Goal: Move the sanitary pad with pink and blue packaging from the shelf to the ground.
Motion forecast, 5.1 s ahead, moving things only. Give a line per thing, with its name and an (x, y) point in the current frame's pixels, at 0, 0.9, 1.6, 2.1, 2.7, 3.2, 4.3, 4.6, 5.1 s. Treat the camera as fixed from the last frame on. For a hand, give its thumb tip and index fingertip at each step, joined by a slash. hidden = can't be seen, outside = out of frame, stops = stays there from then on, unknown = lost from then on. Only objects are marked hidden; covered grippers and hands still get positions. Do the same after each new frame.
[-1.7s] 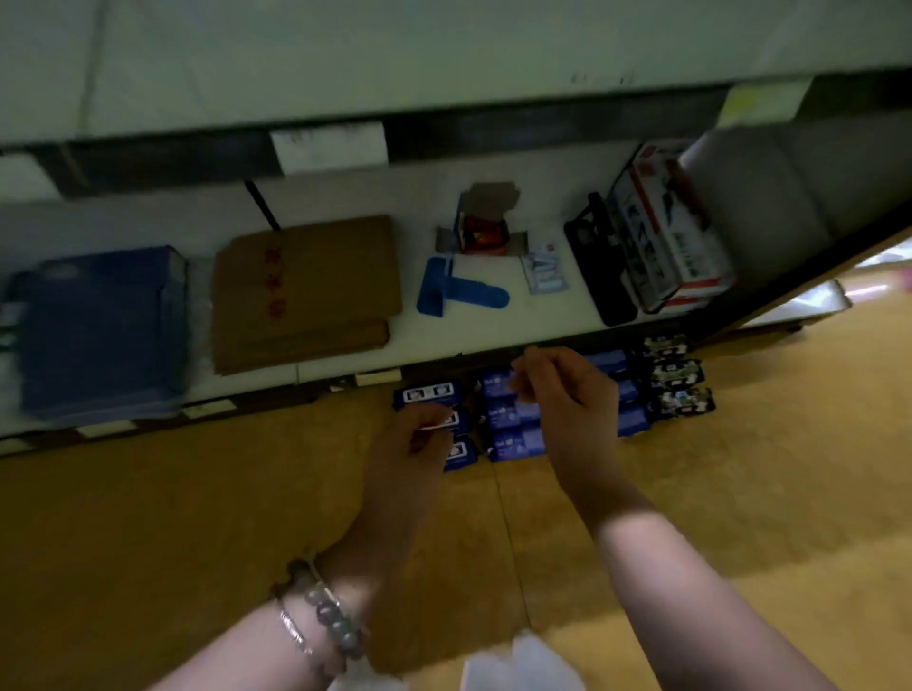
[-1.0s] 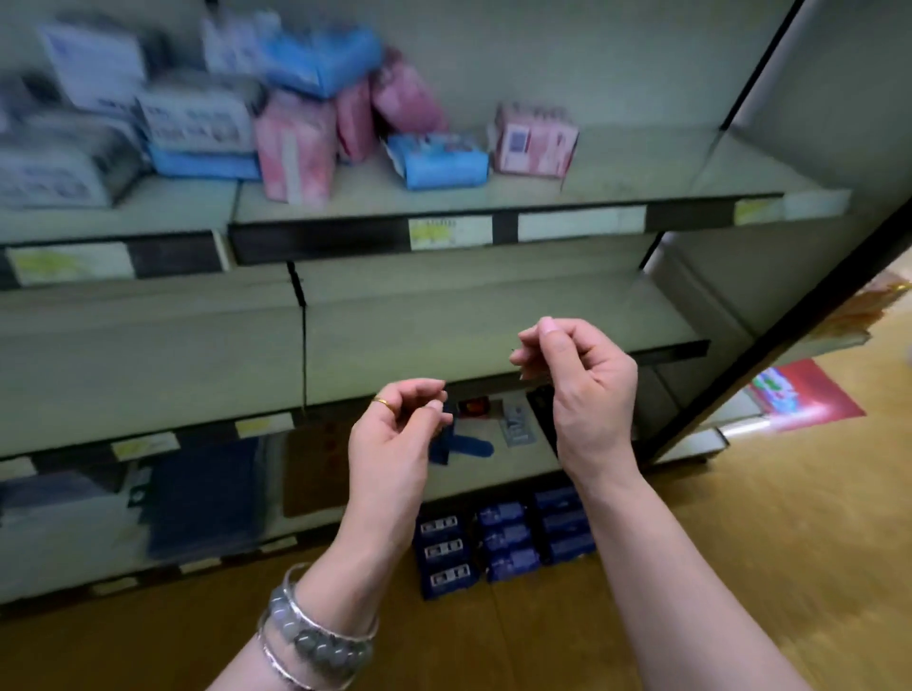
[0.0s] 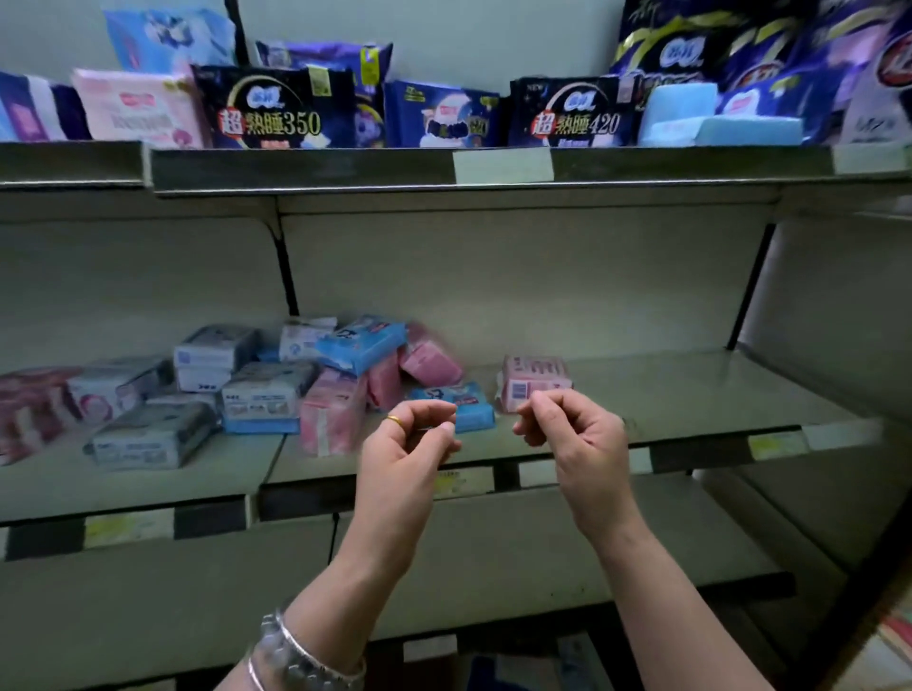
pink sanitary pad pack: (533, 382) (531, 384) (513, 341) (546, 354) (516, 429) (321, 515) outside outside outside
left hand: (453, 422)/(464, 409) (477, 350)/(485, 339) (475, 363)/(471, 349) (547, 379)/(505, 346) (536, 448)/(493, 400) (258, 661)/(231, 531) outside outside outside
right hand: (531, 393)/(518, 416) (516, 369)/(531, 338) (514, 310)/(509, 315) (578, 321)/(536, 320) (550, 383)/(535, 356) (300, 532)/(306, 481) outside/(399, 623) outside/(406, 682) outside

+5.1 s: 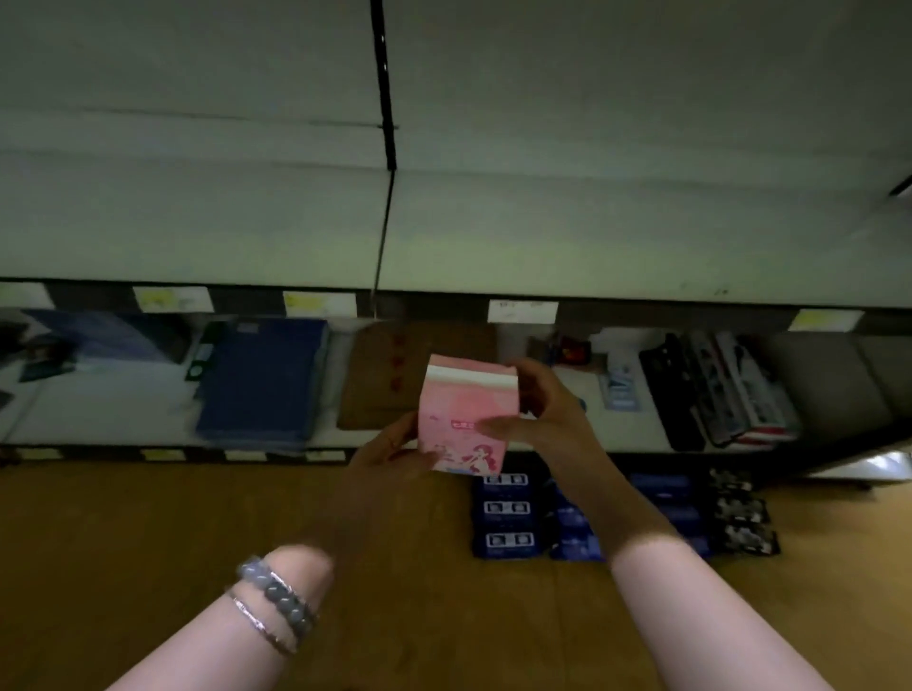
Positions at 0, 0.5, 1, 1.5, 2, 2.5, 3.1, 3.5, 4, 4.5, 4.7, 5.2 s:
pink sanitary pad pack: (467, 416) (434, 474) (440, 489) stops
left hand: (438, 451)/(435, 412) (418, 511)/(426, 482) (420, 517)/(433, 496) (423, 512)/(433, 492) (428, 508)/(436, 486) (434, 506)/(438, 486) (430, 487)/(433, 470) (431, 491)/(436, 476) (463, 488)/(477, 467) (635, 353)/(668, 295) outside unknown
right hand: (480, 434)/(498, 371) (440, 492)/(449, 450) (447, 501)/(451, 464) (441, 502)/(452, 470) (444, 497)/(453, 472) (447, 495)/(457, 465) (467, 461)/(463, 457) (479, 457)/(473, 456) (552, 428)/(543, 422) (911, 285)/outside unknown

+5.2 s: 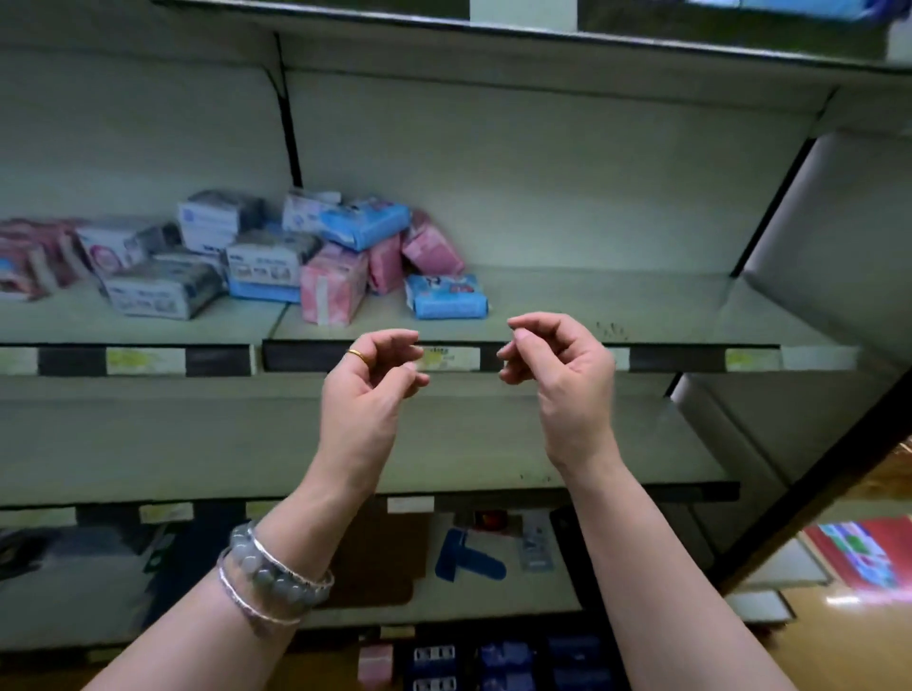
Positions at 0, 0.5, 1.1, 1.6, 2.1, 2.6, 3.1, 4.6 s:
pink sanitary pad pack: (333, 285) (333, 285) (340, 292) (358, 285) (395, 262) (399, 319) (399, 325) (347, 556)
left hand: (412, 364)/(421, 340) (322, 263)/(325, 241) (290, 283)/(297, 255) (318, 275)/(325, 256) (322, 237)/(352, 252) (364, 315)/(372, 314) (349, 347)/(331, 316) (322, 579)/(322, 559)
right hand: (516, 334)/(508, 331) (379, 260)/(369, 254) (292, 262)/(339, 241) (330, 249)/(349, 242) (424, 227)/(402, 239) (482, 281)/(446, 298) (426, 325)/(414, 310) (348, 565)/(362, 527)

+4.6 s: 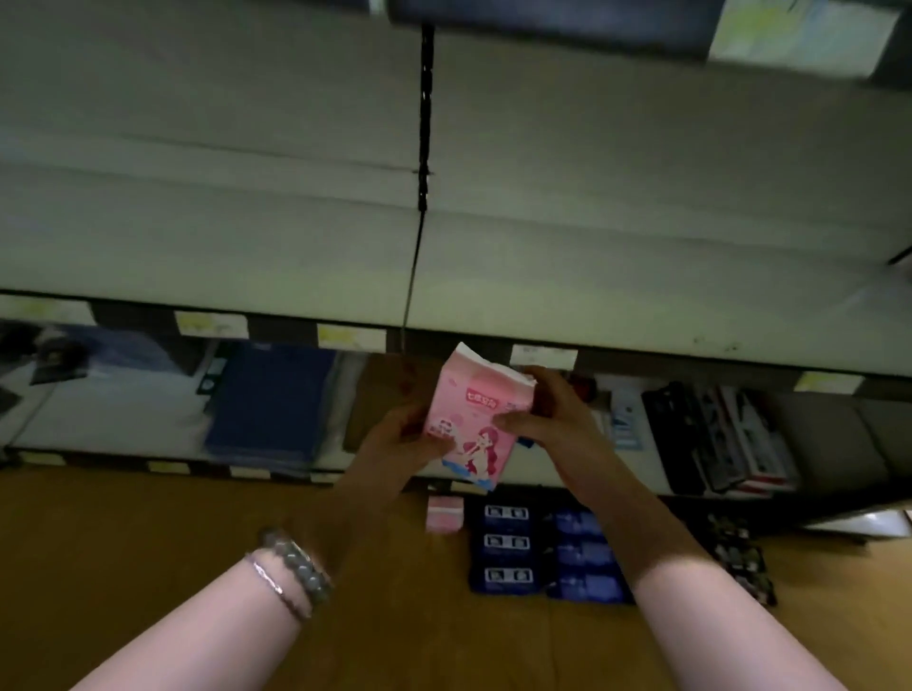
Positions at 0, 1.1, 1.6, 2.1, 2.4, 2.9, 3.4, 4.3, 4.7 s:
pink sanitary pad pack: (477, 416) (439, 557) (440, 558) stops
left hand: (449, 443)/(440, 415) (430, 564)/(440, 541) (435, 570)/(430, 555) (429, 564)/(432, 537) (430, 568)/(434, 541) (430, 536)/(431, 522) (445, 551)/(455, 542) (527, 439)/(564, 391) unknown
right hand: (490, 429)/(506, 379) (449, 566)/(453, 522) (447, 566)/(448, 525) (448, 563)/(450, 522) (445, 563)/(448, 523) (461, 515)/(459, 513) (500, 530)/(494, 530) (767, 443)/(770, 442) unknown

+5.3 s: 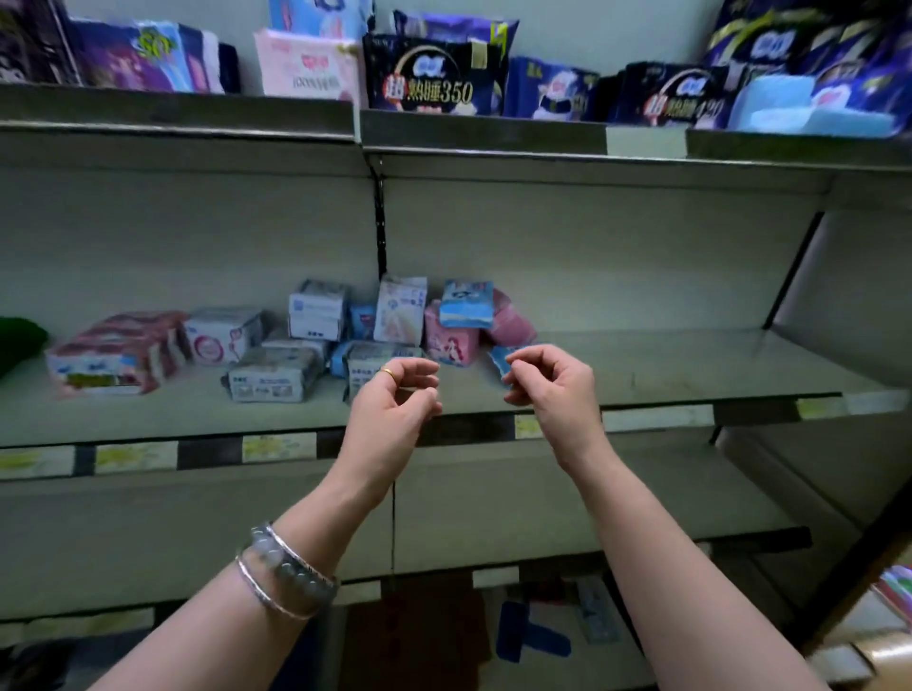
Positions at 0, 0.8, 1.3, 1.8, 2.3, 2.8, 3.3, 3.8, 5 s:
pink sanitary pad pack: (510, 321) (510, 321) (510, 321) (510, 321) (510, 321) (488, 317) (522, 322) (493, 279) (393, 505)
light blue sanitary pad pack: (466, 302) (466, 302) (463, 298) (472, 299) (467, 376) stops
left hand: (434, 384)/(444, 367) (459, 340)/(470, 320) (443, 313)/(448, 296) (456, 323)/(461, 308) (455, 327)/(461, 314) (449, 317)/(455, 305) (446, 329)/(453, 319) (491, 302)/(475, 284) (365, 602)/(365, 529)
right hand: (512, 361)/(506, 360) (495, 310)/(501, 307) (470, 315)/(472, 316) (485, 302)/(476, 315) (482, 358)/(478, 358) (473, 314)/(481, 289) (516, 319)/(523, 299) (521, 277)/(522, 245) (397, 488)/(406, 450)

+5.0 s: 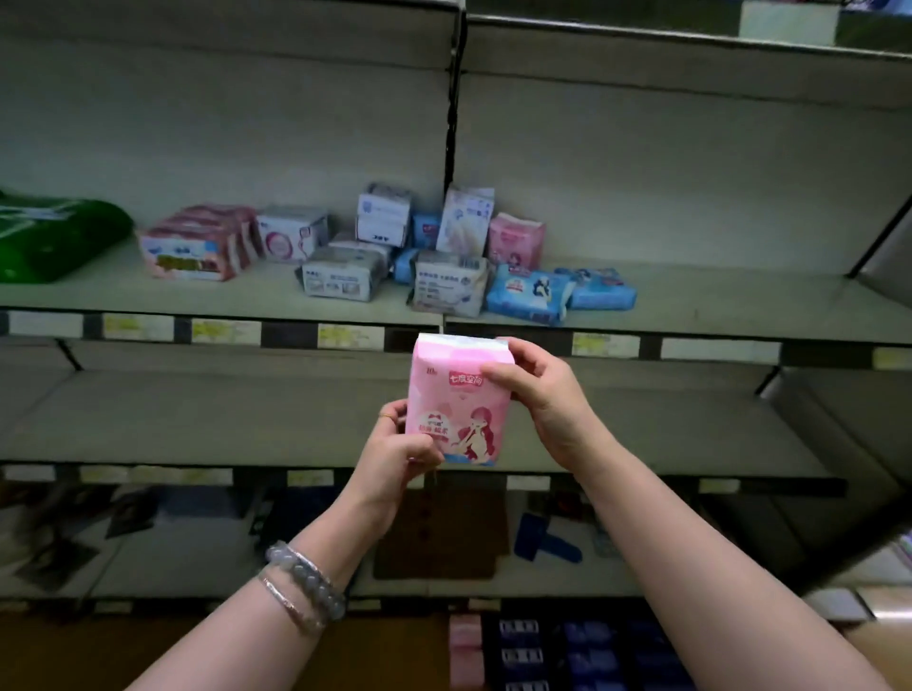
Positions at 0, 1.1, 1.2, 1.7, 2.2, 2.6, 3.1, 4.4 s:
pink sanitary pad pack: (459, 400) (545, 575) (529, 584) (473, 664) outside outside outside outside
left hand: (443, 467)/(438, 412) (530, 620)/(527, 597) (512, 629)/(511, 601) outside/(464, 667) outside outside outside outside/(452, 683)
right hand: (478, 373)/(481, 346) (551, 561)/(549, 529) (534, 574)/(533, 544) (481, 670)/(483, 635) outside/(474, 683) outside/(475, 684) outside/(478, 683) (497, 683)/(494, 682)

